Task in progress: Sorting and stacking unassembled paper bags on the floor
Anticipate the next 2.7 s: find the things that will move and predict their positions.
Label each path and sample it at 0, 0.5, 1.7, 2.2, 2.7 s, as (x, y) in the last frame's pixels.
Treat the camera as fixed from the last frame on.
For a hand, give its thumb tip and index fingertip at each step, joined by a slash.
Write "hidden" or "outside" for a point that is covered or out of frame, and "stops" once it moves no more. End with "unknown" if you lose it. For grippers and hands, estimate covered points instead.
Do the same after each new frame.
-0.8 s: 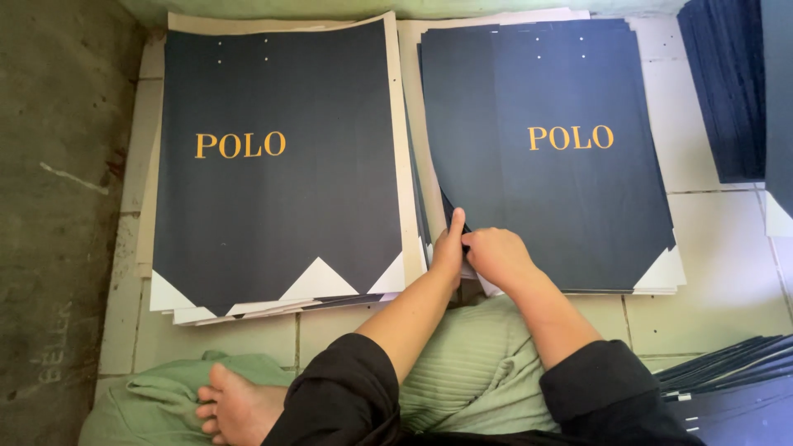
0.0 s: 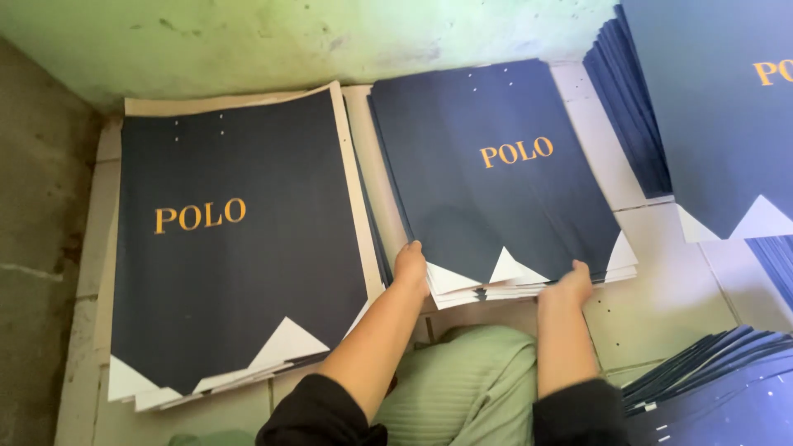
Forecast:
stack of navy POLO paper bags: (493, 180) (490, 180) (496, 172) (496, 178) (487, 165)
left hand: (417, 239)/(416, 241) (415, 238)/(409, 237) (430, 254)/(407, 226) (434, 296)/(410, 269) (332, 360)/(337, 335)
right hand: (581, 253)/(584, 272) (584, 256)/(586, 266) (532, 246)/(522, 254) (517, 256)/(514, 263) (538, 240)/(543, 236)

